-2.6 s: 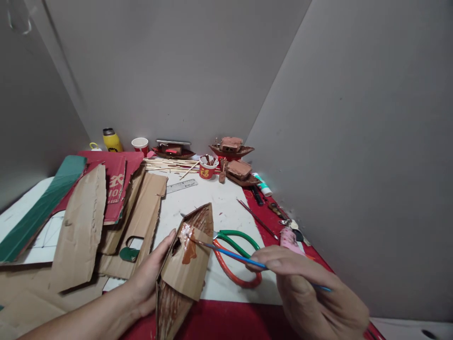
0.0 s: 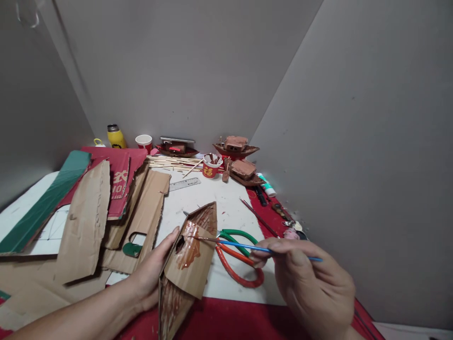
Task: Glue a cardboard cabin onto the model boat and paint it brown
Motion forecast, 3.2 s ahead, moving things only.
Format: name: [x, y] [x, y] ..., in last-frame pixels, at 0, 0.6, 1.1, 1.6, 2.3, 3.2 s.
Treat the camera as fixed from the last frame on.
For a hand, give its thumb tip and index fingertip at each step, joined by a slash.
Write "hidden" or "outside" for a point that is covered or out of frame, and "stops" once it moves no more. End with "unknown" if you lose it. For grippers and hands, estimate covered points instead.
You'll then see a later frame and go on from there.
cardboard model boat with cabin: [187, 266] [181, 258] [182, 263] [183, 264] [183, 263] [181, 258]
blue paintbrush: [253, 247] [245, 239] [244, 233] [248, 236] [255, 255] [242, 250]
left hand: [181, 230]/[201, 240] [173, 223]/[198, 237] [175, 227]/[202, 248] [175, 227]/[204, 249] [177, 229]/[202, 245] [173, 224]/[192, 234]
right hand: [287, 252]/[273, 246] [277, 238]/[263, 238] [276, 230]/[263, 230] [280, 240]/[267, 236] [281, 269]/[271, 259] [272, 260]/[259, 256]

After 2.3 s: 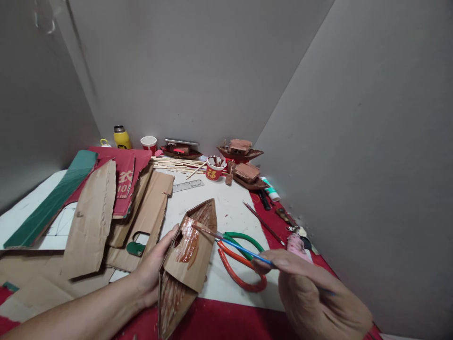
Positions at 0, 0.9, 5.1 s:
blue paintbrush: [258, 257] [245, 251] hidden
left hand: [180, 229]/[204, 245] [177, 225]/[195, 235] [186, 233]/[195, 237]
right hand: [284, 272]/[275, 261] [276, 262]/[262, 258] unknown

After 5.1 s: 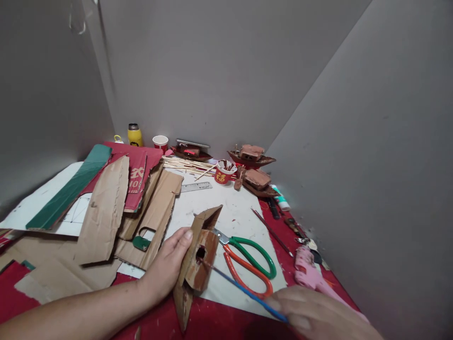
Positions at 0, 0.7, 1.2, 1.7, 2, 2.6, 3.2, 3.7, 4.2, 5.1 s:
cardboard model boat with cabin: [196, 263] [198, 267] [195, 266] [192, 265] [190, 262] [189, 261] [186, 257] [186, 254] [188, 251] hidden
blue paintbrush: hidden hidden [270, 248] [264, 238] [274, 237] [275, 236] [280, 246] [293, 221] [288, 152] [245, 154]
left hand: [196, 232]/[204, 236] [198, 235]/[204, 234] [193, 230]/[211, 247] [189, 231]/[213, 258] [187, 228]/[208, 257] [188, 227]/[207, 258] [183, 225]/[200, 251] stops

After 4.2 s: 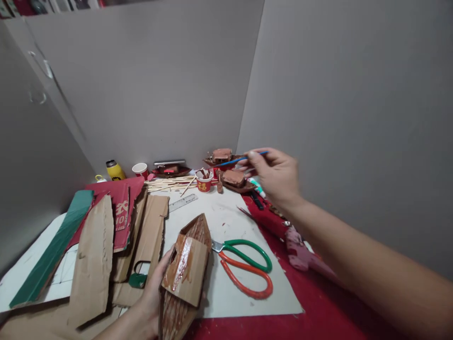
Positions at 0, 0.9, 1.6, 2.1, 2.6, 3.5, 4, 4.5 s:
blue paintbrush: [237, 160] [215, 164] [240, 213] [241, 236] [243, 236] [267, 195] [211, 159] [209, 160]
right hand: [246, 153]/[245, 158] [216, 157]/[216, 157] [257, 200]/[255, 203] [262, 222]/[260, 229] [264, 218]/[260, 228] [283, 189]/[273, 192] [196, 175]/[200, 163] [196, 180]/[197, 171]

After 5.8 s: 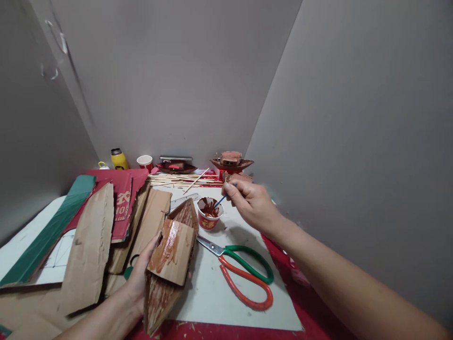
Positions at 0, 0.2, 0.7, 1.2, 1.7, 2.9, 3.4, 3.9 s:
cardboard model boat with cabin: [171, 262] [171, 262] [171, 262] [170, 262] [175, 268] [177, 276] stops
blue paintbrush: [223, 197] [217, 202] [233, 196] [244, 204] [245, 229] [234, 246] [239, 241] [244, 254]
left hand: [164, 236]/[182, 248] [165, 236]/[182, 249] [165, 236]/[181, 248] [166, 236]/[182, 248] [170, 239]/[187, 256] [171, 243]/[189, 265] unknown
right hand: [224, 185]/[226, 200] [212, 196]/[217, 207] [237, 187]/[236, 199] [252, 197]/[245, 203] [267, 221]/[262, 224] [255, 233]/[248, 240] [263, 235]/[254, 237] [264, 238]/[256, 247]

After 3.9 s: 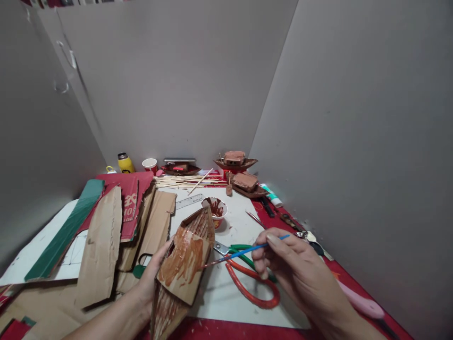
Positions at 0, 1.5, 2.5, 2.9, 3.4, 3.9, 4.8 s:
cardboard model boat with cabin: [183, 270] [180, 264] [175, 256] [177, 259] [175, 257] [175, 260] [177, 263]
blue paintbrush: [246, 250] [234, 261] [234, 269] [236, 255] [238, 252] [245, 242] [240, 257]
left hand: [176, 241]/[194, 259] [171, 236]/[190, 253] [165, 232]/[182, 247] [167, 233]/[186, 246] [166, 232]/[186, 243] [167, 235]/[184, 250] [170, 237]/[187, 253]
right hand: [266, 234]/[258, 243] [253, 258]/[239, 260] [251, 264]/[239, 266] [257, 258]/[244, 255] [259, 254]/[249, 250] [265, 243]/[255, 240] [264, 259]/[249, 253]

